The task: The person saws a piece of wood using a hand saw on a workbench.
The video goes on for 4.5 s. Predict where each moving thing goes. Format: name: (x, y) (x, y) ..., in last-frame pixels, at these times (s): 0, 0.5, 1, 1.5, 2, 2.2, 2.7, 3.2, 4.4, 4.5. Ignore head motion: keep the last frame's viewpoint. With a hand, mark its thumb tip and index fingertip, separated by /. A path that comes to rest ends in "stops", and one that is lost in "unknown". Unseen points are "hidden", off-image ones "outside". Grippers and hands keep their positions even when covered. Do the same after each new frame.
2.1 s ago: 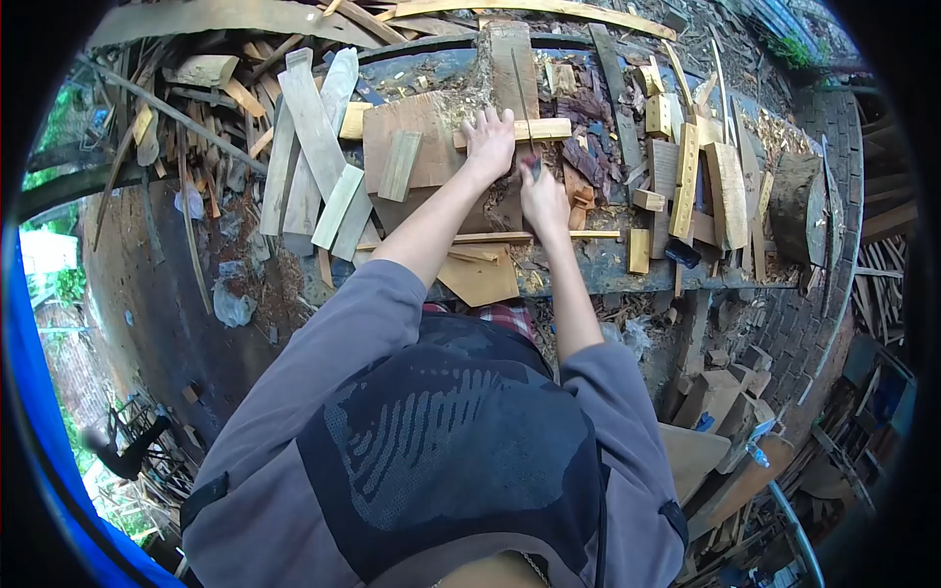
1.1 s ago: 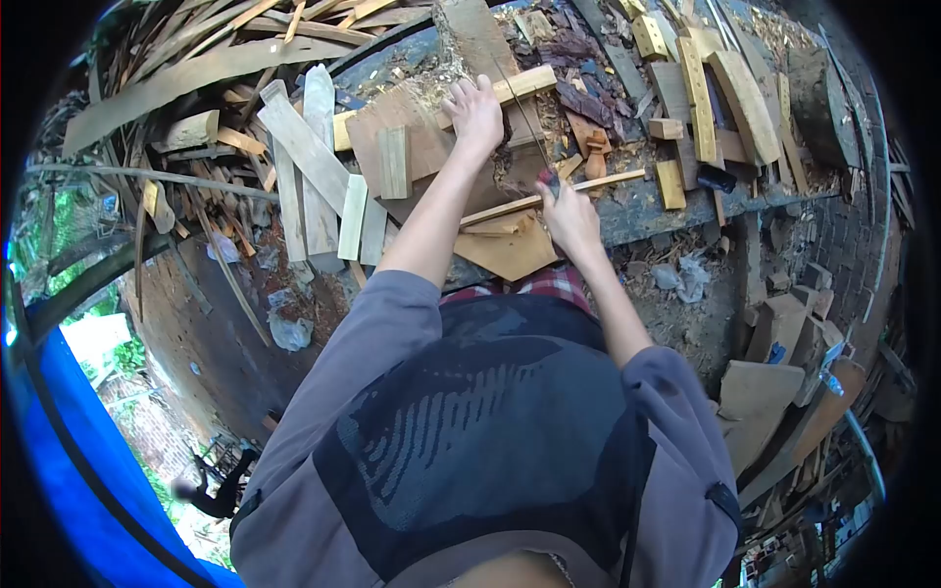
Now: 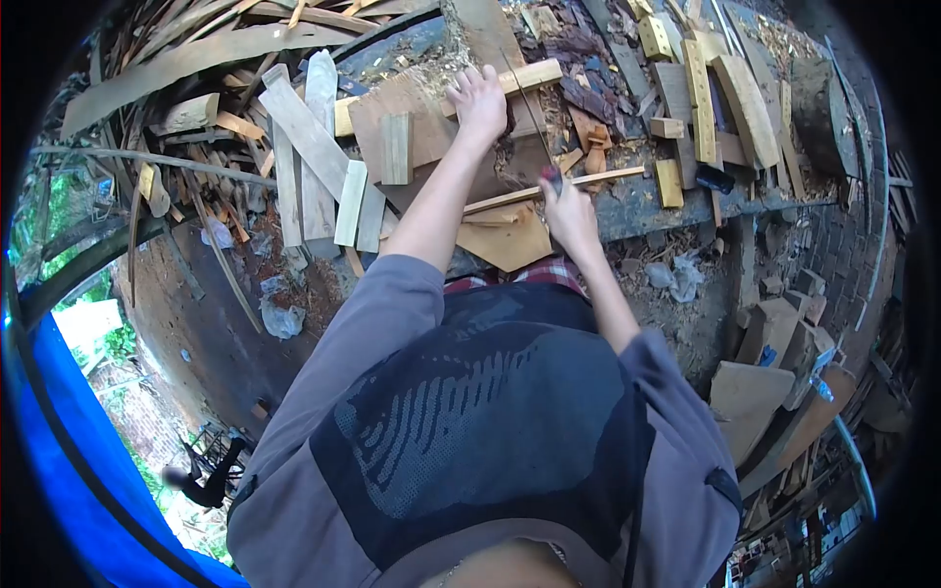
hand saw with red and black handle: (545, 153) (533, 122) (539, 154) (528, 105) (527, 100) (538, 143) (527, 113) (527, 98) (534, 129) (548, 171)
left hand: (489, 102)/(485, 77) (491, 100)/(488, 83) (496, 100)/(486, 80) (480, 72)/(467, 74) (480, 77)/(467, 78) (478, 74)/(465, 75) stops
right hand: (541, 176)/(549, 176) (530, 147)/(543, 154) (532, 182)/(558, 183) (528, 132)/(547, 133) (522, 129)/(537, 127) (529, 174)/(547, 165) (515, 142)/(535, 144) (522, 126)/(536, 126) (527, 159)/(540, 160) (536, 194)/(549, 192)

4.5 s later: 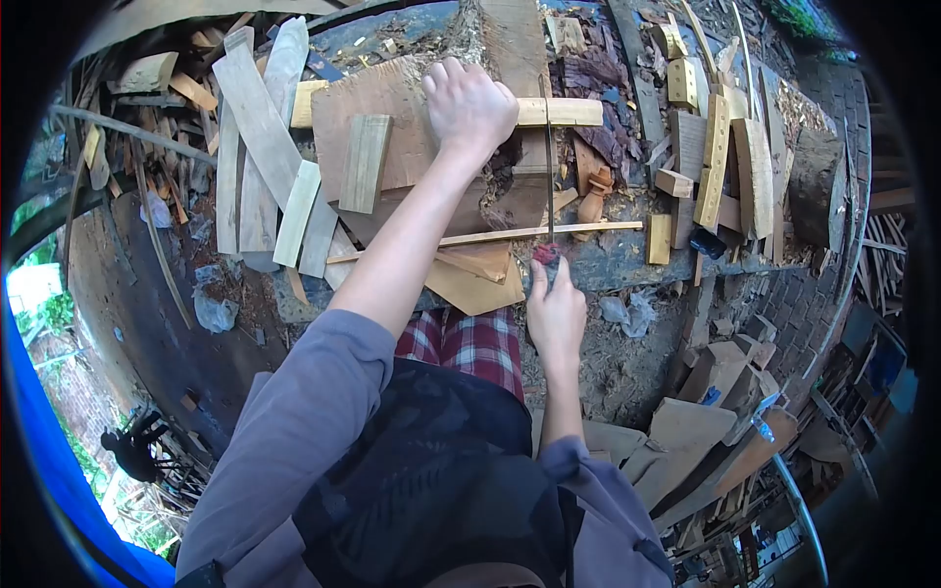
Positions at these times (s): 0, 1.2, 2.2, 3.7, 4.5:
hand saw with red and black handle: (551, 226) (560, 216) (550, 153) (570, 165) (626, 207)
left hand: (488, 80)/(470, 80) (488, 86)/(471, 81) (483, 79)/(464, 78) (492, 97)/(482, 89) (501, 143)/(504, 103)
right hand: (533, 254)/(546, 250) (548, 256)/(561, 247) (537, 193)/(549, 187) (565, 214)/(585, 229) (602, 244)/(611, 241)

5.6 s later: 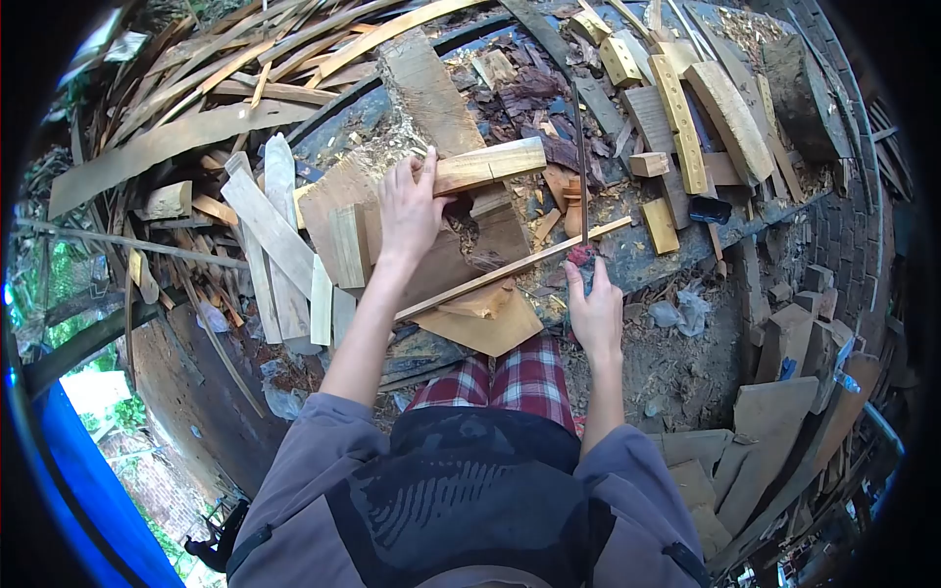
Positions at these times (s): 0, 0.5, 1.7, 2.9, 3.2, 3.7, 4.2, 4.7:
hand saw with red and black handle: (584, 222) (554, 214) (499, 223) (517, 257) (481, 180) (491, 198) (525, 230) (503, 214)
pale wooden block with saw cuts: (475, 169) (494, 168) (462, 161) (455, 165) (453, 162) (449, 155) (445, 149) (450, 157)
left hand: (453, 196)/(431, 147) (516, 216)/(484, 159) (430, 138)/(396, 118) (425, 138)/(388, 110) unknown
right hand: (569, 264)/(587, 262) (539, 250)/(554, 242) (500, 260)/(519, 257) (507, 283)/(528, 271) (480, 222)/(499, 218) (486, 238)/(504, 233) (526, 269)/(546, 258) (499, 248)/(515, 240)

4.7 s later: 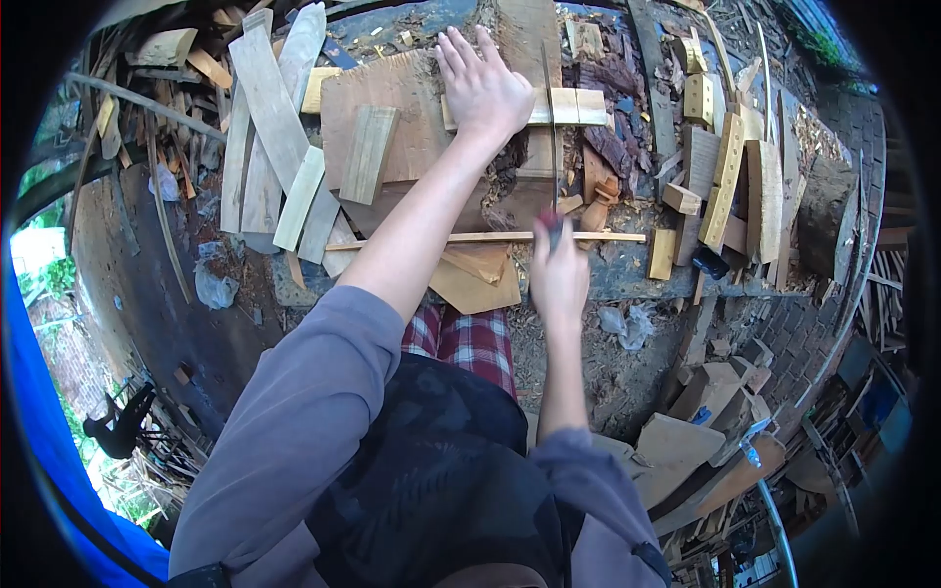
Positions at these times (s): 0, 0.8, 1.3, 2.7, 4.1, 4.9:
hand saw with red and black handle: (554, 190) (553, 131) (553, 168) (553, 218) (570, 230) (552, 168)
pale wooden block with saw cuts: (525, 107) hidden hidden (527, 112) (532, 114) (534, 137)
right hand: (538, 223)/(551, 219) (537, 166)/(551, 172) (533, 206)/(547, 209) (534, 249)/(548, 247) (557, 270)/(578, 264) (526, 202)/(538, 208)

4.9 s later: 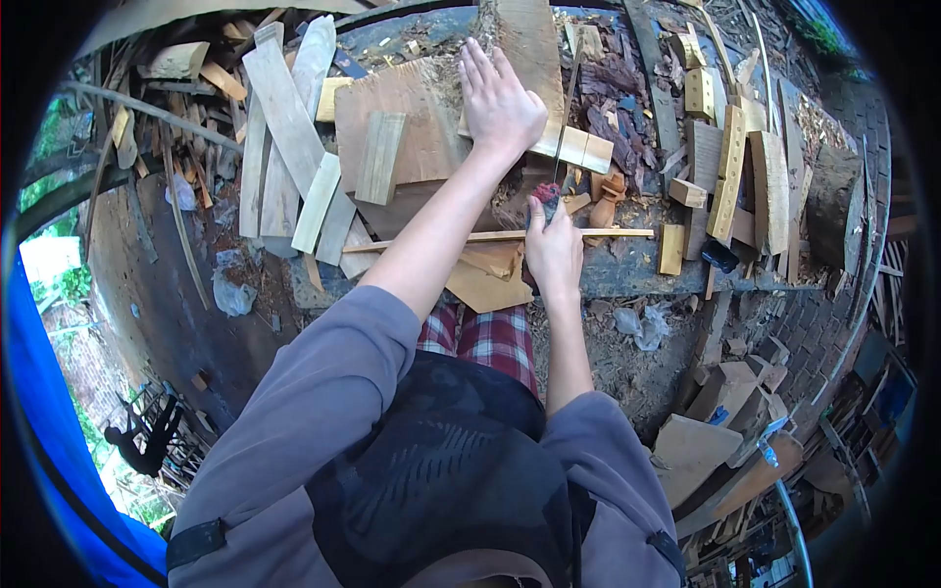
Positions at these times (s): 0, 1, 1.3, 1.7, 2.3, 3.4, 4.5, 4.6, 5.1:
hand saw with red and black handle: (556, 165) (561, 198) (568, 196) (574, 227) (564, 200) (562, 141) (560, 160) (557, 201) (551, 187)
pale wooden block with saw cuts: (538, 137) (536, 115) (534, 105) (537, 113) (537, 113) hidden (538, 123) (538, 124) (548, 148)
right hand: (533, 198)/(545, 204) (544, 231)/(555, 227) (554, 229)/(565, 234) (561, 258)/(575, 261) (549, 223)/(557, 224) (547, 173)/(559, 181) (542, 193)/(550, 197) (537, 226)/(545, 226) (529, 211)/(539, 217)

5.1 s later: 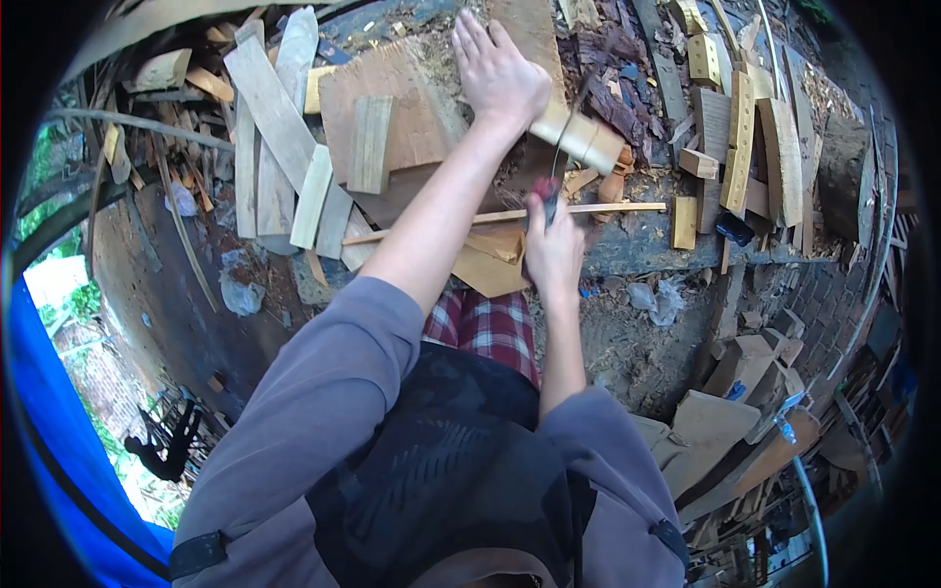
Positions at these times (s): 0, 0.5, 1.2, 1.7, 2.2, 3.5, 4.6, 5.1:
hand saw with red and black handle: (554, 162) (567, 126) (558, 140) (561, 142) (572, 216) (566, 203) (558, 138) (560, 138)
pale wooden block with saw cuts: (548, 121) (554, 89) (539, 99) stops
left hand: (519, 56)/(481, 17) (533, 72)/(515, 59) (520, 64)/(491, 61) stops
right hand: (533, 189)/(544, 194) (554, 157)/(569, 165) (542, 177)/(559, 177) (548, 179)/(558, 182) (555, 245)/(569, 252) (548, 227)/(559, 225) (542, 175)/(557, 181) (545, 176)/(559, 185)

